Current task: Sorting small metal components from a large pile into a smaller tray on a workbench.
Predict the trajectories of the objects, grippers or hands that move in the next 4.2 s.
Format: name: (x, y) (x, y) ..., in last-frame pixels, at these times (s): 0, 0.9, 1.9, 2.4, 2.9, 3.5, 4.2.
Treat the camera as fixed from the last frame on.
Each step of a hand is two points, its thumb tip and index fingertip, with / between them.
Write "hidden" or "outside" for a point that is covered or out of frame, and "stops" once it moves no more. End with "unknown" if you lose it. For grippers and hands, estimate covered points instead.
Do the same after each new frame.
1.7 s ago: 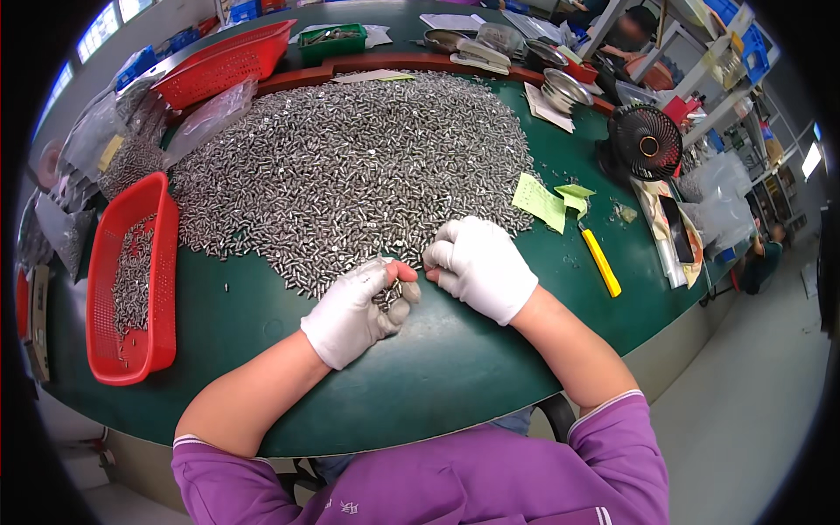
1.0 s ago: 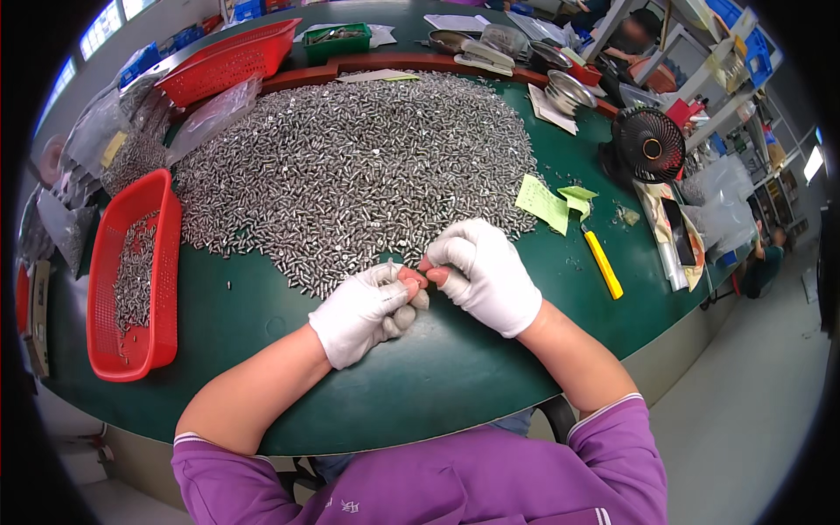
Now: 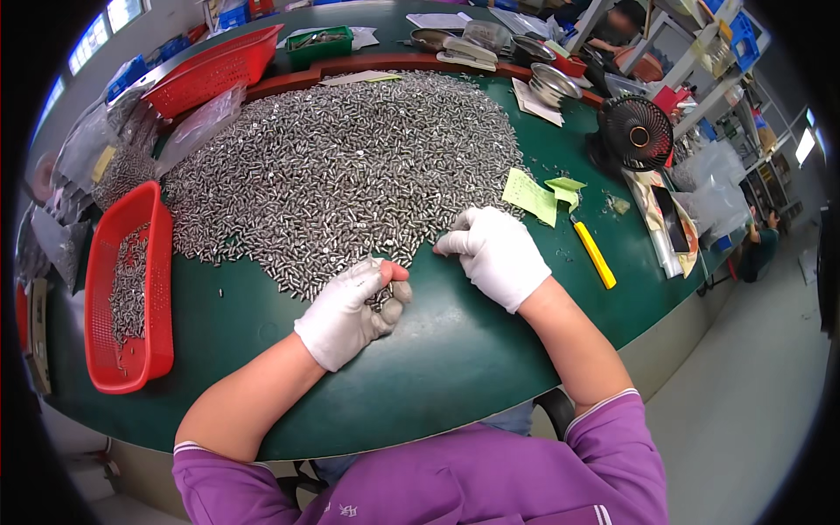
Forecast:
left hand: (383, 268)/(399, 274) (385, 267)/(395, 275) (390, 271)/(402, 277) (397, 271)/(401, 278) (393, 271)/(404, 277) (403, 283)/(409, 284) (391, 270)/(408, 279)
right hand: (467, 249)/(447, 250) (456, 258)/(460, 251) (444, 248)/(445, 241) (434, 249)/(431, 239) (439, 250)/(439, 242) (414, 293)/(417, 274) (454, 242)/(455, 239)

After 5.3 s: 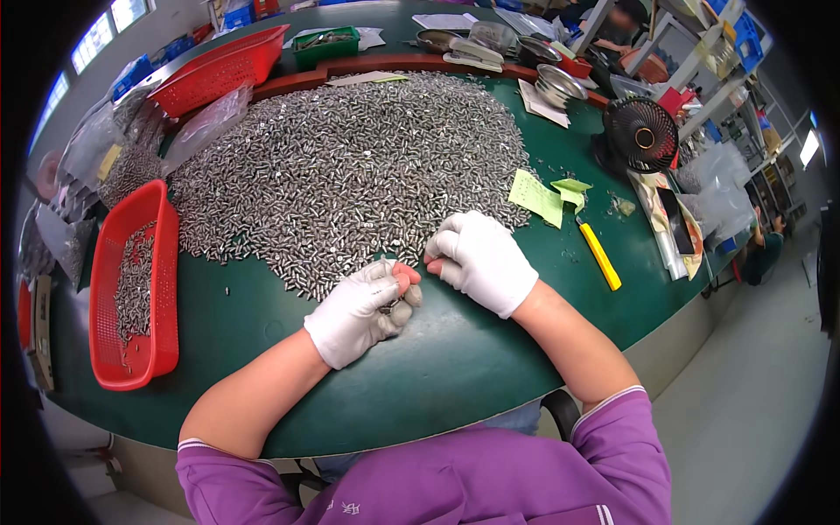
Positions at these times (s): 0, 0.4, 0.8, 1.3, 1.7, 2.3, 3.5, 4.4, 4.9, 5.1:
handful of small metal pins: (390, 304) (391, 307) (377, 290) (375, 294) (374, 300) (356, 293) (351, 312) (350, 315) (357, 332) (356, 334)
left hand: (404, 274)/(412, 278) (410, 280)/(413, 282) (367, 243)/(389, 272) (386, 259)/(389, 257) (388, 264)/(389, 264) (341, 257)/(377, 267) (343, 282)/(366, 286) (347, 284)/(367, 291) (366, 297)/(374, 299) (369, 299)/(374, 304)
right hand: (435, 265)/(436, 256) (426, 274)/(421, 260) (436, 261)/(432, 253) (413, 250)/(415, 243) (398, 262)/(391, 254) (410, 262)/(411, 257) (394, 276)/(393, 271) (410, 250)/(409, 244) (383, 294)/(382, 282) (380, 300)/(375, 288)

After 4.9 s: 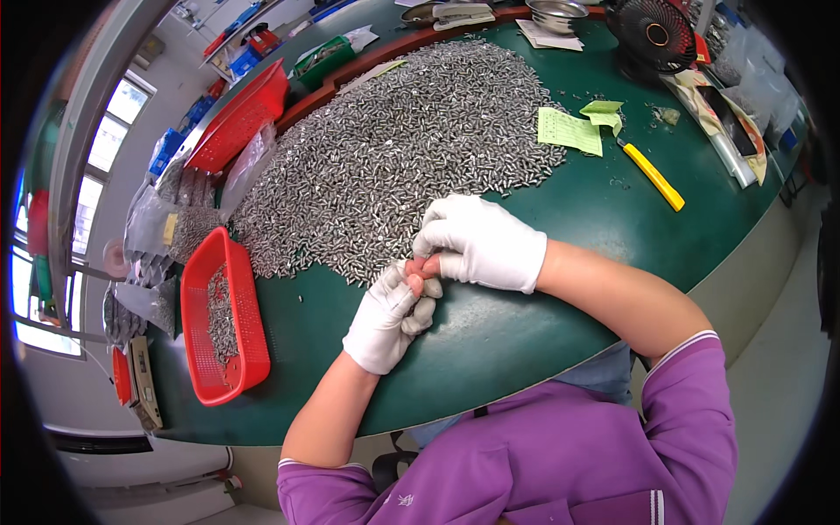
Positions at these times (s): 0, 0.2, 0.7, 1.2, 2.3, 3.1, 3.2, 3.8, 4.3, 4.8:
handful of small metal pins: (411, 308) (410, 311) (404, 291) (409, 310) (398, 296) (403, 293) (404, 292) (407, 308) (405, 293) (408, 309)
left hand: (412, 274)/(422, 275) (414, 276)/(423, 279) (391, 267)/(413, 262) (414, 276)/(419, 274) (384, 261)/(403, 276) (391, 264)/(413, 268) (393, 265)/(414, 264) (412, 271)/(419, 275) (390, 264)/(417, 265) (411, 275)/(417, 268)
right hand: (429, 268)/(426, 257) (427, 274)/(420, 264) (440, 255)/(436, 246) (424, 271)/(419, 259) (454, 247)/(461, 244) (454, 215)/(449, 208) (446, 230)/(442, 222) (425, 265)/(423, 249) (454, 222)/(454, 218) (423, 270)/(417, 261)

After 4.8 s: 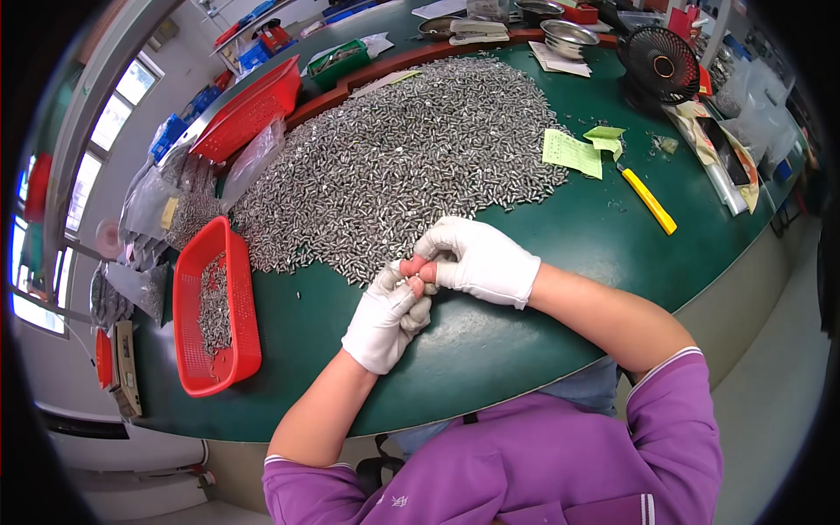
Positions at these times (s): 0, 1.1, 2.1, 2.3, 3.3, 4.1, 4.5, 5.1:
handful of small metal pins: (408, 311) (409, 317) (406, 300) (408, 311) (408, 310) (407, 302) (403, 294) (399, 290)
left hand: (414, 278)/(420, 272) (419, 282)/(427, 285) (406, 270)/(415, 269) (414, 276)/(424, 278) (415, 277)/(420, 270) (410, 274)/(415, 270) (395, 264)/(412, 271) (383, 263)/(408, 262)
right hand: (426, 274)/(420, 265) (430, 290)/(427, 274) (436, 264)/(437, 250) (433, 276)/(429, 261) (427, 273)/(425, 261) (429, 260)/(427, 247) (447, 238)/(438, 233) (451, 250)/(435, 248)

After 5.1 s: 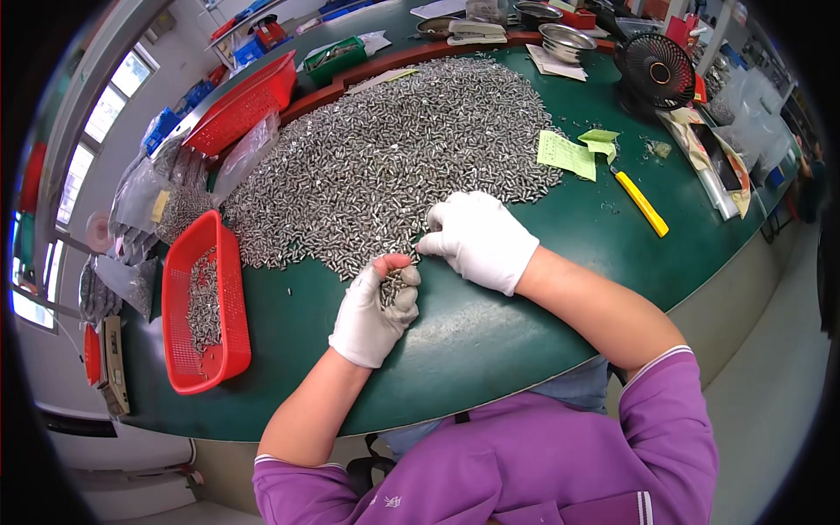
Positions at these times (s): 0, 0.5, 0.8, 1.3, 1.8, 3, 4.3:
left hand: (375, 260)/(400, 260) (378, 260)/(401, 262) (403, 271)/(407, 263) (375, 259)/(398, 263) (391, 264)/(401, 267) unknown
right hand: (443, 248)/(428, 246) (430, 252)/(430, 240) (417, 261)/(417, 251) (431, 256)/(425, 250) (425, 265)/(427, 247) (417, 275)/(413, 262) (421, 272)/(420, 258)

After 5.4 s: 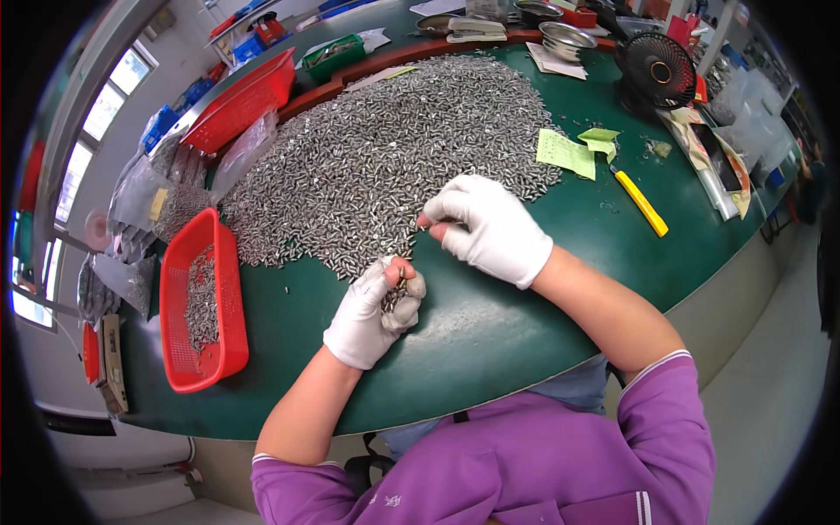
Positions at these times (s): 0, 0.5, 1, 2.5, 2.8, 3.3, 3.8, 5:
left hand: (391, 266)/(406, 272) (382, 262)/(404, 271) (407, 278)/(415, 274) (389, 263)/(411, 271) (401, 273)/(411, 274) (392, 267)/(408, 271) (393, 268)/(411, 264) (400, 269)/(412, 268)
right hand: (435, 232)/(431, 224) (451, 226)/(448, 222) (423, 269)/(413, 259) (478, 210)/(476, 210) (446, 243)/(446, 235) (455, 206)/(454, 202) (453, 232)/(452, 228) (438, 247)/(439, 237)

